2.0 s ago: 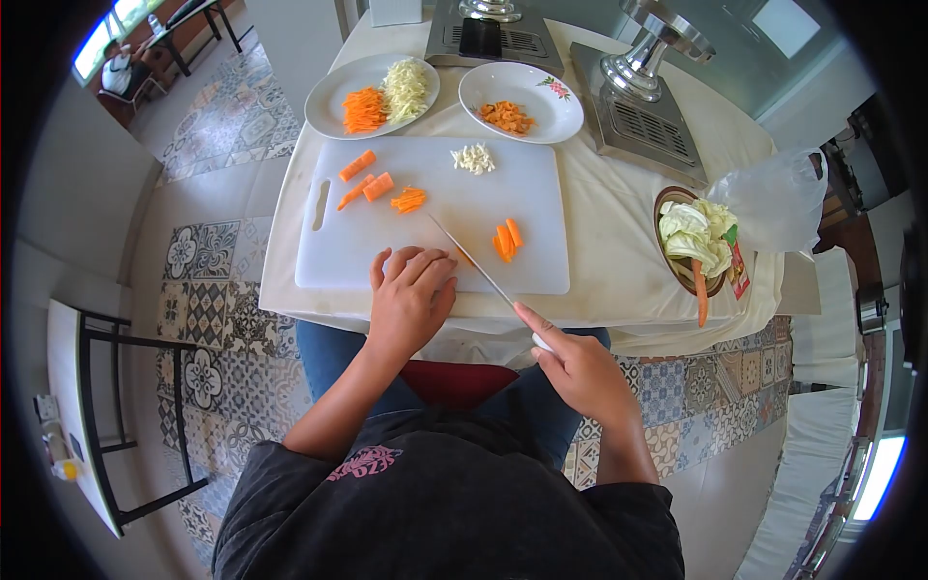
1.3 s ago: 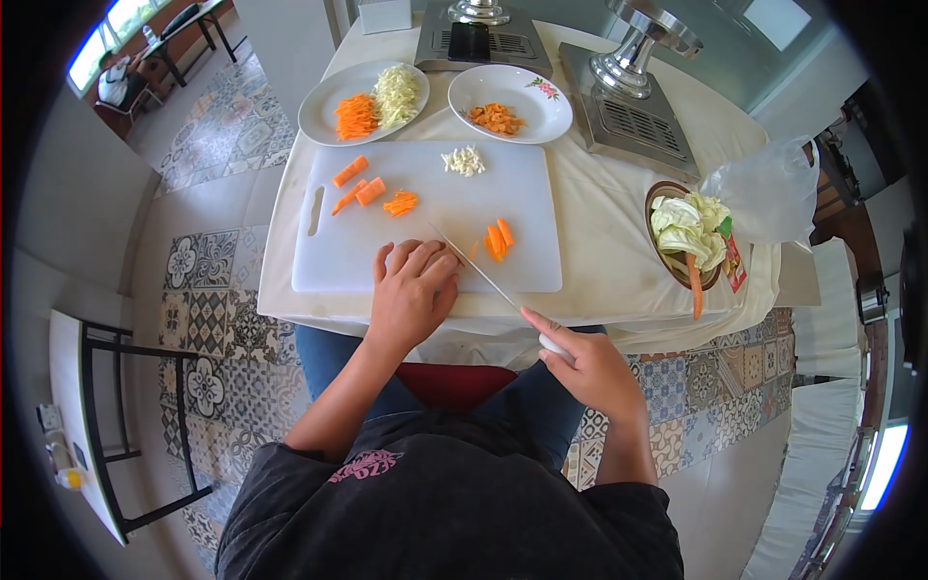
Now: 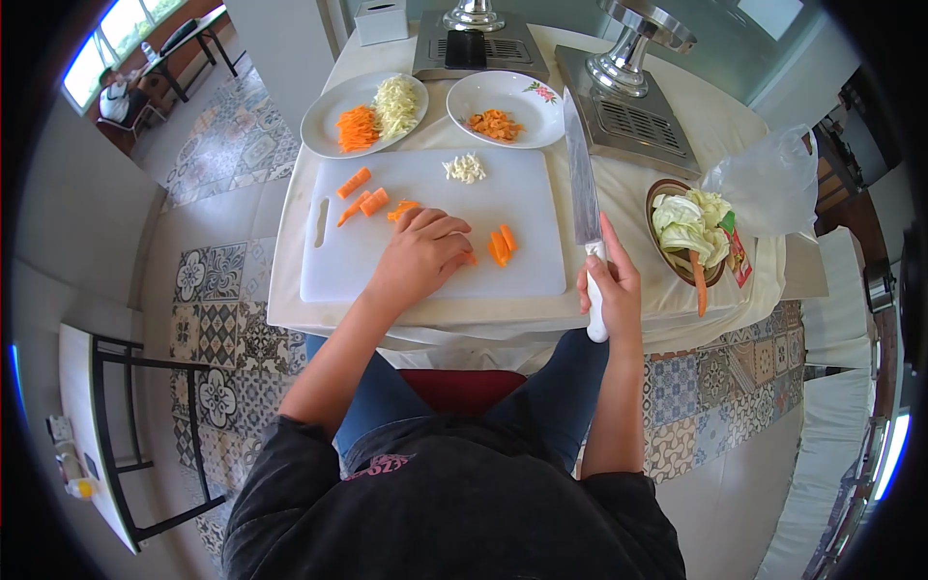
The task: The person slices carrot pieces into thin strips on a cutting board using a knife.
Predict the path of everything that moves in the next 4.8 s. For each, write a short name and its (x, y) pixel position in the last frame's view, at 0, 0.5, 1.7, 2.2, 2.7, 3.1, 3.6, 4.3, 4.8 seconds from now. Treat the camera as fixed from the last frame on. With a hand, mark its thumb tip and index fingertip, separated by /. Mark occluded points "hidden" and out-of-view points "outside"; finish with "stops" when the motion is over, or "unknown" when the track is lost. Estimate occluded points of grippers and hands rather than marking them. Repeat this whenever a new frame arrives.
white-handled kitchen knife: (589, 225) (581, 200) (480, 320) (463, 314) (465, 296) (382, 179) (408, 194) (508, 233) (516, 249)
bunch of thin carrot strips: (402, 210) (402, 210) (408, 212) (409, 205) (404, 183) (348, 112) (357, 126) stops
small sliced carrot piece: (470, 260) (408, 221) hidden hidden hidden hidden hidden hidden hidden
left hand: (464, 261)/(465, 254) (402, 225)/(398, 223) (398, 223)/(408, 208) (400, 216)/(412, 204) (395, 196)/(406, 184) (344, 117)/(352, 110) (344, 117)/(357, 113) (397, 219)/(398, 197) (391, 210)/(393, 213)
right hand: (589, 258)/(600, 216) (580, 231)/(593, 195) (508, 343)/(491, 307) (480, 326)/(469, 291) (486, 319)/(474, 276) (386, 173)/(390, 152) (420, 194)/(419, 178) (531, 257)/(520, 221) (539, 275)/(530, 236)

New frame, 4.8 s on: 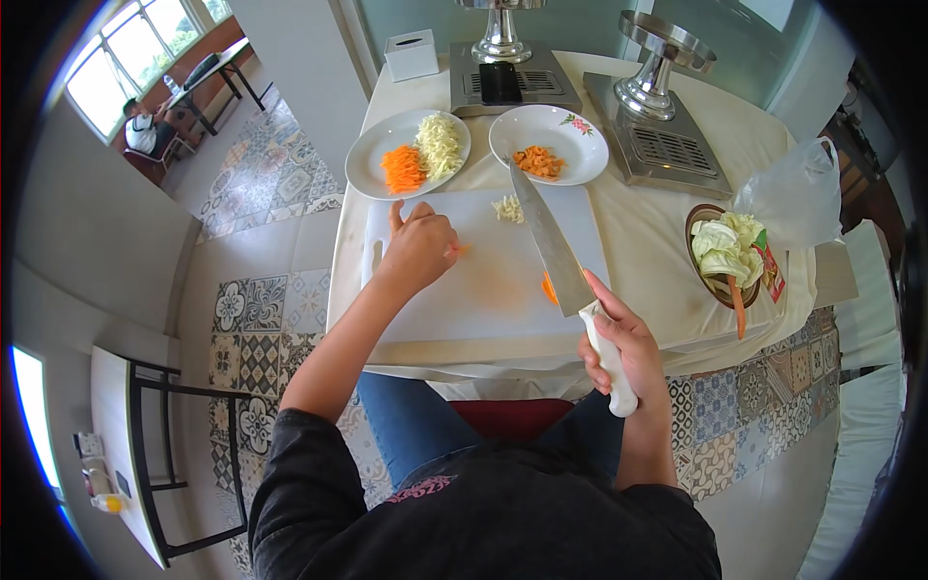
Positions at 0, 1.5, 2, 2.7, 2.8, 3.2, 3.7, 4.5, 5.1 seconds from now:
white-handled kitchen knife: (573, 290) (632, 265) (630, 266) (628, 266) (628, 266) (627, 269) (626, 275) (624, 329) (564, 357)
flat carrot slice: (553, 285) (553, 285) (553, 285) (553, 285) (553, 285) (553, 285) (553, 285) (552, 286) (498, 299)
pale cabbage shred: hidden hidden hidden (437, 112) (502, 117) (507, 131) (514, 154) hidden hidden
left hand: (445, 252)/(448, 254) (392, 141)/(397, 142) (382, 141)/(391, 136) (432, 120)/(434, 109) (490, 124)/(500, 115) (517, 137)/(522, 128) (522, 166)/(524, 149) (537, 293)/(537, 284) (482, 311)/(479, 307)
right hand: (597, 315)/(584, 275) (646, 293)/(643, 262) (644, 295)/(642, 261) (642, 295)/(638, 262) (641, 296)/(639, 262) (640, 295)/(635, 260) (639, 297)/(635, 261) (627, 367)/(637, 325) (576, 396)/(578, 350)

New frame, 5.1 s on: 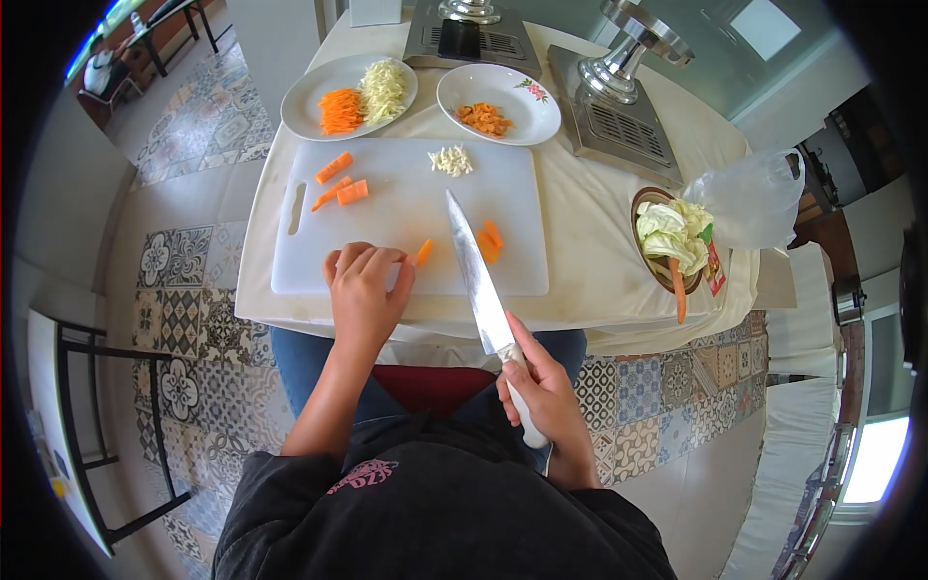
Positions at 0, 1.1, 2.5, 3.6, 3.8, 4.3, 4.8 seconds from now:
white-handled kitchen knife: (492, 322) (482, 322) (474, 322) (448, 301) (451, 304) (437, 279) (443, 282)
left hand: (405, 265)/(403, 260) (396, 237)/(410, 233) (404, 258)/(399, 234) (407, 256)/(407, 245) stops
right hand: (504, 365)/(507, 316) (497, 370)/(499, 313) (487, 371)/(485, 315) (468, 372)/(463, 310) (471, 377)/(467, 313) (457, 350)/(452, 287) (474, 346)/(458, 292)

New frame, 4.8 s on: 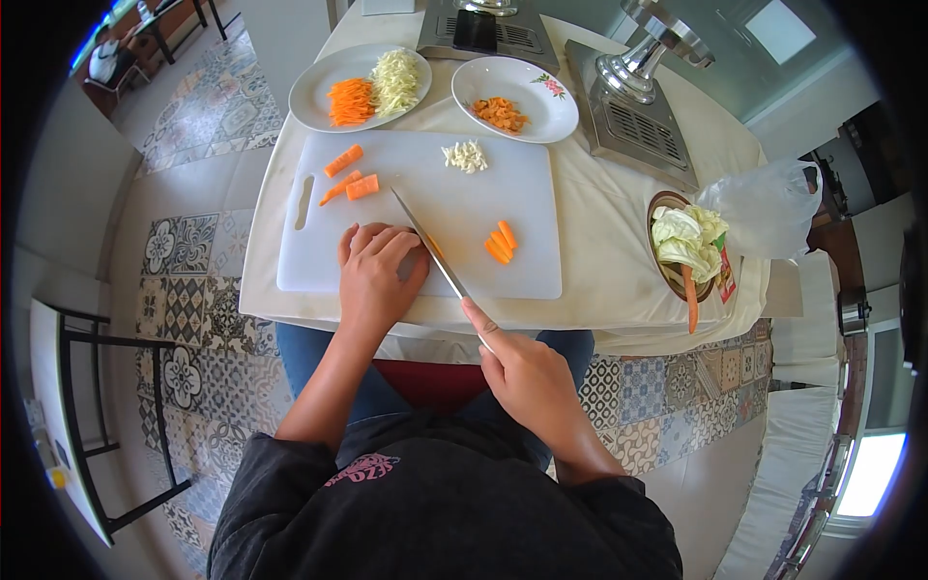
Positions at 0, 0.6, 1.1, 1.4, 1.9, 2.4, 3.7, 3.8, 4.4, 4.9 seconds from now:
white-handled kitchen knife: (455, 284) (461, 283) (452, 284) (448, 283) (451, 290) (436, 268) (446, 278) stops
left hand: (419, 253)/(415, 242) (420, 256)/(437, 235) (417, 255)/(414, 241) (418, 253)/(415, 244) stops
right hand: (485, 351)/(470, 296) (491, 349)/(469, 296) (474, 354)/(468, 294) (472, 356)/(467, 295) (471, 371)/(468, 301) (461, 342)/(453, 283) (469, 348)/(468, 283) (470, 350)/(468, 286) (466, 343)/(463, 275) (477, 343)/(460, 284)

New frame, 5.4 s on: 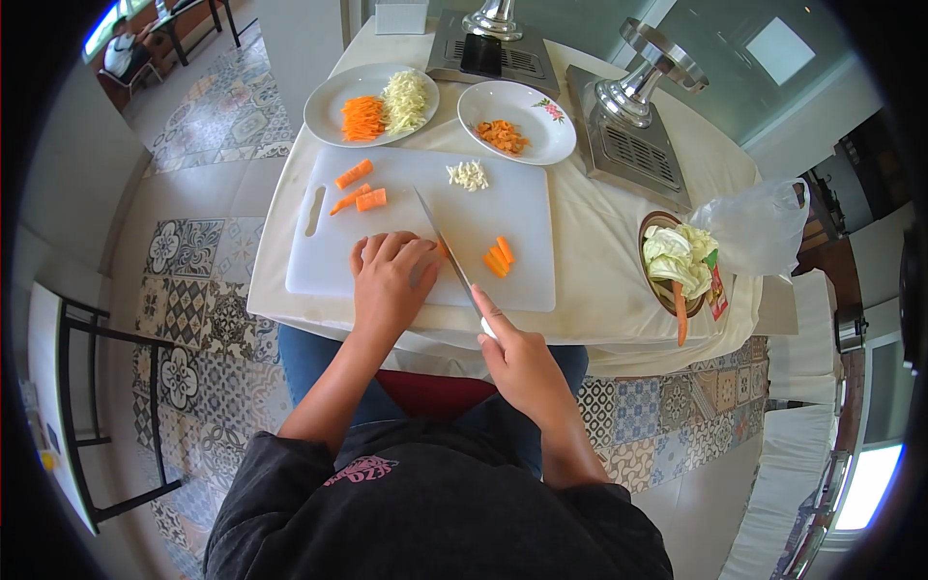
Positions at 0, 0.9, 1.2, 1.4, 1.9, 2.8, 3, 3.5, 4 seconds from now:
white-handled kitchen knife: (464, 280) (485, 302) (484, 294) (486, 280) (544, 284) (551, 290) (541, 289) (480, 308) (479, 305)
flat carrot slice: (439, 248) (446, 250) (448, 250) (453, 248) (459, 245) stops
flat carrot slice: (493, 265) (493, 265) (493, 265) (493, 265) (493, 265) (489, 281) (471, 290) (422, 258) (425, 259)
left hand: (429, 263)/(430, 252) (430, 267)/(436, 253) (432, 266)/(441, 255) (434, 269)/(443, 256) (465, 260)/(452, 237) (486, 283)/(478, 276) (463, 290)/(459, 284) (409, 251)/(411, 248) (416, 264)/(413, 254)
right hand: (482, 339)/(479, 285) (516, 367)/(505, 311) (516, 355)/(502, 303) (514, 344)/(503, 291) (555, 354)/(561, 299) (561, 364)/(567, 310) (553, 362)/(558, 309) (498, 366)/(496, 312) (496, 363)/(494, 309)

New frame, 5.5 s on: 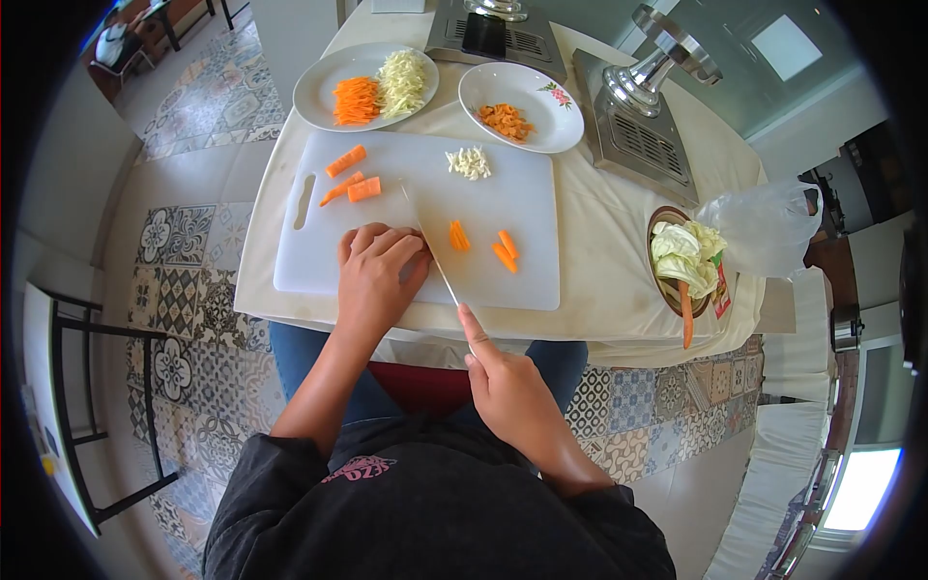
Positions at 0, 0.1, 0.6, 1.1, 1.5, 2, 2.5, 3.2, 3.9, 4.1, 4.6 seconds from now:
white-handled kitchen knife: (451, 291) (445, 285) (453, 288) (479, 278) (455, 293) (460, 307) (442, 283) (458, 290) (456, 310) (446, 291) (450, 289)
right hand: (467, 361)/(468, 302) (462, 356)/(461, 298) (479, 357)/(470, 300) (494, 348)/(492, 288) (472, 356)/(471, 298) (480, 372)/(480, 314) (461, 353)/(455, 297) (477, 360)/(477, 302) (473, 376)/(473, 315) (464, 359)/(463, 303) (477, 354)/(465, 301)

